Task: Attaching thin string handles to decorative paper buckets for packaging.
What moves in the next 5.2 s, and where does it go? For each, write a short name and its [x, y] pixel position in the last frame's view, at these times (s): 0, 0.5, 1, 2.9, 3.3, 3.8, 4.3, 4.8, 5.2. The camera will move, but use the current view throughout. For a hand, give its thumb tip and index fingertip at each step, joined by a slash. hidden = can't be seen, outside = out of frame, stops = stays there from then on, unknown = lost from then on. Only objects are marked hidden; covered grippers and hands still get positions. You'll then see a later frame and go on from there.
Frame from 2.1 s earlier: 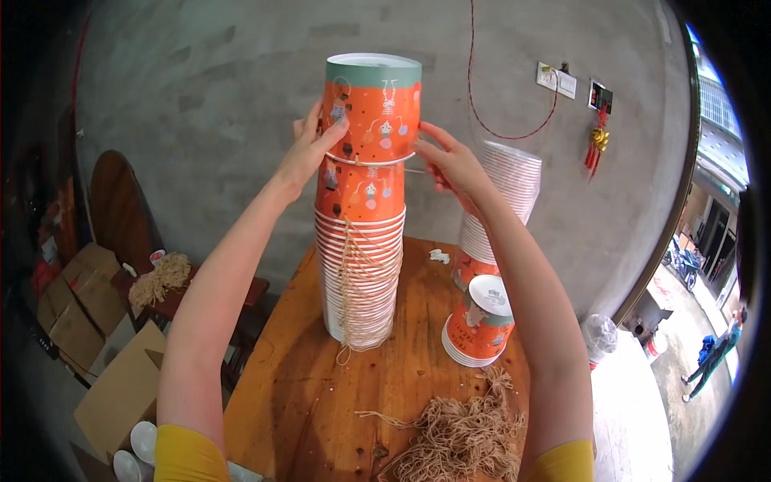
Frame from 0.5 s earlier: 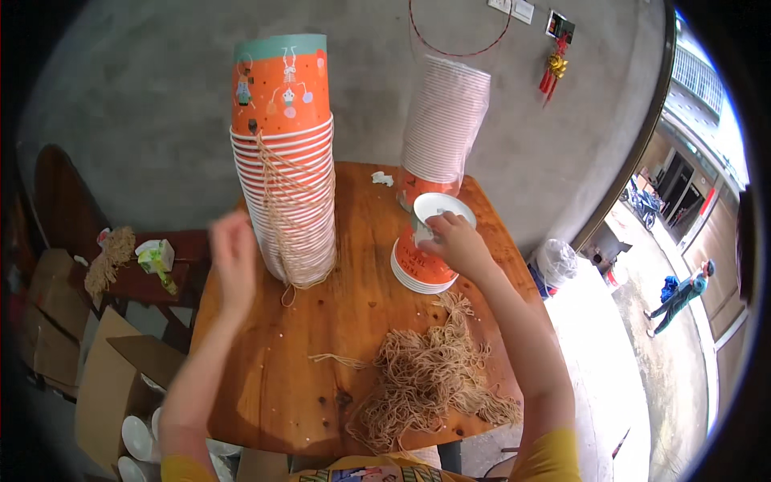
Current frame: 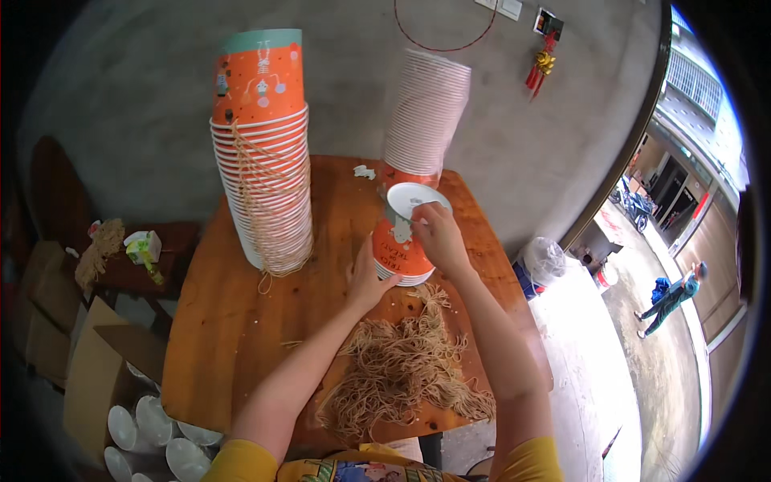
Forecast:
orange trick-or-treat paper bucket: [407, 231] [412, 226] [416, 222] [373, 275] [358, 277] [352, 283] [359, 278] [345, 299] [351, 309]
short stack of orange paper buckets: [406, 277] [402, 267] [405, 265] [429, 259] stops
left hand: [399, 277]/[369, 235] [398, 274]/[365, 237] [394, 266]/[368, 237] [314, 280]/[328, 249] [299, 289]/[313, 255] [299, 276]/[316, 254] [297, 277]/[311, 270] [300, 271]/[311, 273] [307, 276]/[317, 282]
right hand: [417, 224]/[419, 216] [426, 225]/[425, 217] [431, 222]/[432, 215] [405, 332]/[407, 327] [391, 333]/[392, 325] [389, 336]/[388, 329] [391, 338]/[391, 329] [390, 336]/[392, 331] [405, 323]/[405, 325]

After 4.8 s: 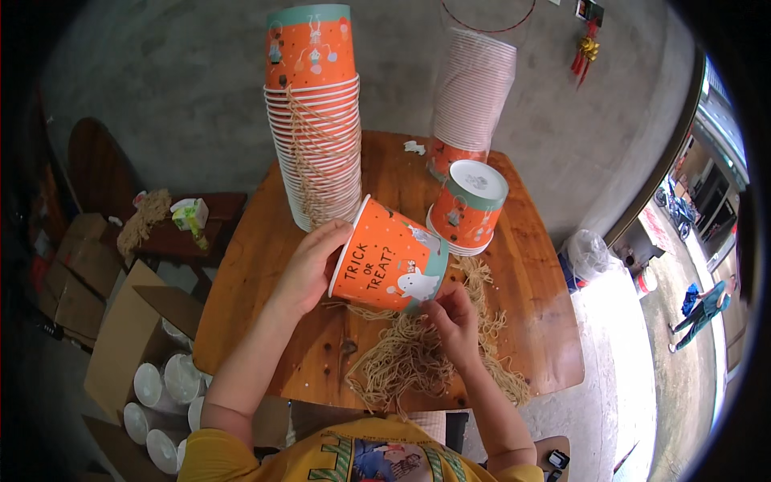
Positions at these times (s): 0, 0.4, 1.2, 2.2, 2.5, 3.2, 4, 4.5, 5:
orange trick-or-treat paper bucket: [388, 257] [393, 268] [397, 270] [353, 238] [353, 239] [353, 239] [353, 239] [353, 239] [348, 253]
thin tan string: hidden hidden hidden hidden [416, 291] [420, 272] [364, 323] [371, 315] [373, 301]
left hand: [347, 227]/[357, 231] [353, 234]/[363, 240] [354, 261]/[360, 262] [370, 284]/[380, 267] [403, 292]/[410, 283] [416, 277]/[429, 297] [361, 341]/[353, 335] [348, 276]/[348, 266] [356, 291]/[368, 270]
right hand: [429, 301]/[432, 297] [445, 290]/[445, 293] [451, 281]/[443, 282] [397, 307]/[403, 308] [429, 263]/[426, 275] [430, 263]/[416, 274] [371, 338]/[369, 334] [385, 325]/[387, 326] [379, 301]/[382, 304]

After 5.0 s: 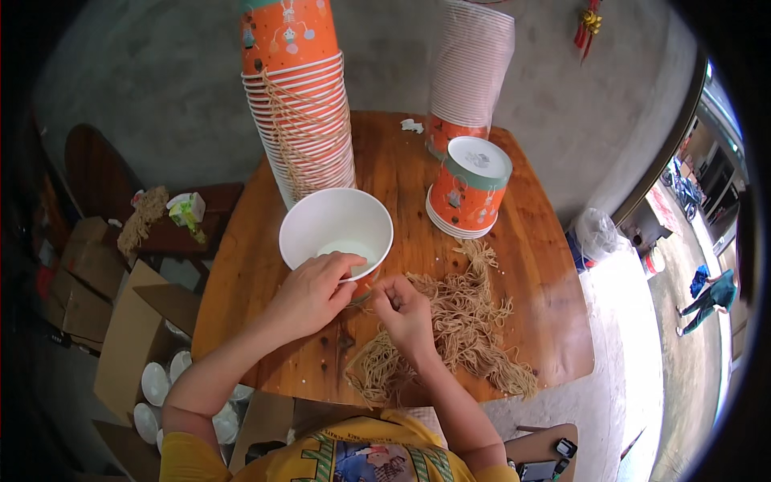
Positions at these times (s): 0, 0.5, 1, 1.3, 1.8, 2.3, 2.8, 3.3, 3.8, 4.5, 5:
orange trick-or-treat paper bucket: [337, 243] [339, 245] [342, 245] [328, 248] [333, 247] [313, 268] [313, 264] [320, 268] stops
thin tan string: [367, 293] [367, 284] [369, 278] [365, 278] [362, 259] [366, 274] [366, 270] [371, 260] [383, 267] [387, 271] [380, 276]
left hand: [348, 284]/[360, 261] [351, 285]/[363, 259] [358, 271]/[366, 261] [357, 270]/[350, 270] [360, 266]/[365, 248] [359, 266]/[361, 262] [361, 259]/[364, 259] [375, 268]/[381, 273] [377, 268]/[376, 281] [375, 276]/[374, 275] [370, 275]/[375, 266]
right hand: [374, 293]/[377, 295] [374, 286]/[376, 288] [374, 282]/[375, 285] [366, 282]/[369, 279] [368, 262]/[367, 264] [379, 273]/[375, 255] [372, 279]/[369, 271] [369, 246]/[364, 244] [388, 277]/[395, 270] [389, 281]/[391, 280] [388, 286]/[387, 278]

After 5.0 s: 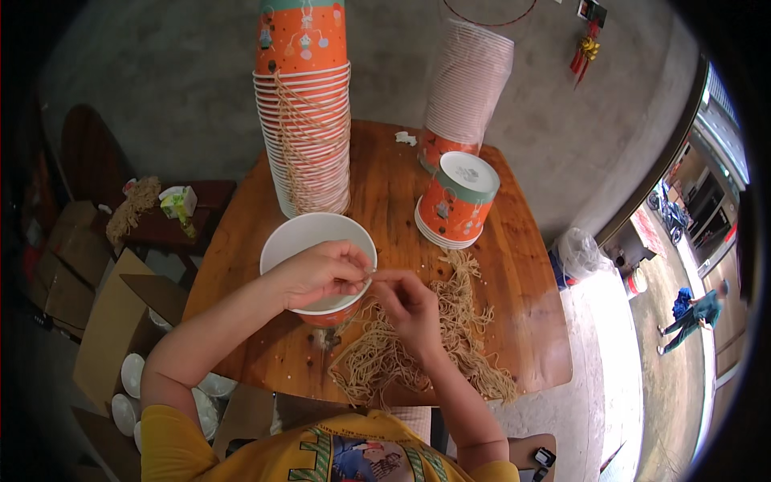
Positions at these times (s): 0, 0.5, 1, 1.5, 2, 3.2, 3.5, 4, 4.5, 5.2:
thin tan string: [371, 276] [366, 276] [367, 280] [366, 284] [365, 280] [366, 277] [369, 281] [368, 284] [366, 293] [365, 292]
left hand: [362, 274]/[367, 266] [359, 275]/[366, 261] [358, 284]/[361, 273] [358, 280]/[355, 274] [358, 278]/[357, 270] [359, 277]/[364, 258] [358, 281]/[364, 262] [357, 280]/[357, 274] [351, 285]/[350, 281] [352, 284]/[351, 280]
right hand: [379, 286]/[378, 279] [368, 283]/[376, 281] [370, 286]/[378, 284] [368, 290]/[377, 284] [367, 286]/[371, 287] [373, 287]/[376, 276] [371, 286]/[376, 281] [372, 289]/[376, 286] [372, 300]/[375, 296] [370, 296]/[369, 289]

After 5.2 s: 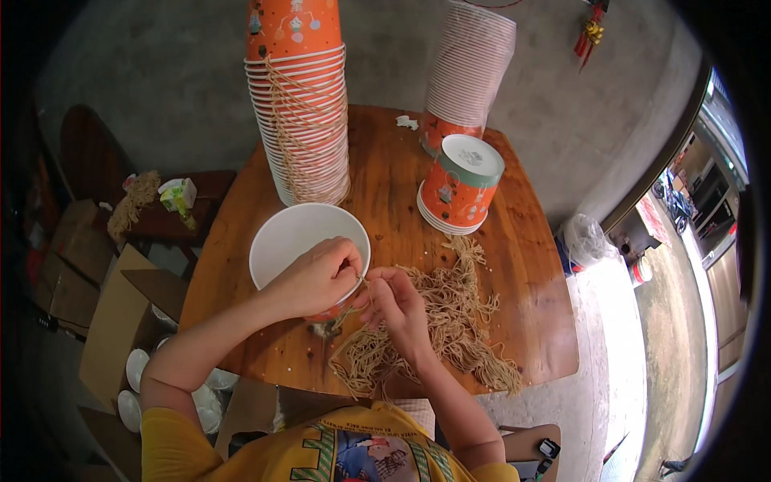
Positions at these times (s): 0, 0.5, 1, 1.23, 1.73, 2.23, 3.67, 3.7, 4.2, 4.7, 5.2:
orange trick-or-treat paper bucket: [310, 259] [303, 253] [303, 250] [300, 245] [319, 239] [319, 239] [302, 244] [305, 246] stops
thin tan string: [364, 281] [355, 280] [355, 285] [355, 295] [318, 305] [312, 311] [317, 237] [321, 238] [321, 272] [304, 280] [354, 252]
left hand: [350, 272]/[349, 269] [347, 260]/[346, 259] [347, 260]/[346, 255] [329, 289]/[327, 274] [289, 294]/[285, 286] [309, 282]/[318, 291] [265, 241]/[265, 233] [280, 253]/[280, 238] [339, 319]/[334, 307] [338, 325]/[323, 317] [290, 301]/[287, 286]
right hand: [369, 285]/[369, 277] [361, 295]/[362, 295] [358, 305]/[355, 303] [355, 325]/[358, 313] [321, 342]/[321, 332] [323, 352]/[325, 346] [402, 258]/[399, 252] [389, 267]/[387, 260] [388, 305]/[389, 300] [353, 324]/[351, 310] [431, 247]/[426, 254]

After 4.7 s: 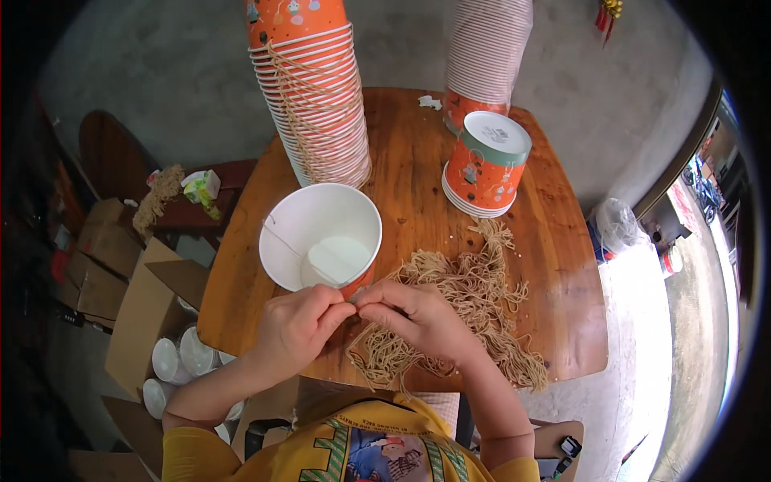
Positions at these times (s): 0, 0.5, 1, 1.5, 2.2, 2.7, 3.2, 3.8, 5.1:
thin tan string: [316, 268] [369, 237] [353, 219] [346, 206] [348, 209] [347, 210] [348, 211] [345, 221] [356, 225]
left hand: [351, 315]/[335, 306] [304, 290]/[300, 275] [324, 267]/[328, 255] [322, 255]/[328, 248] [333, 260]/[336, 251] [338, 262]/[341, 249] [342, 265]/[355, 244] [356, 260]/[361, 260] [371, 232]/[371, 232]
right hand: [367, 314]/[364, 299] [451, 231]/[446, 239] [382, 273]/[382, 273] [359, 283]/[367, 277] [357, 285]/[364, 280] [365, 273]/[373, 266] [362, 270]/[373, 265] [365, 271]/[375, 264] [388, 239]/[384, 228]

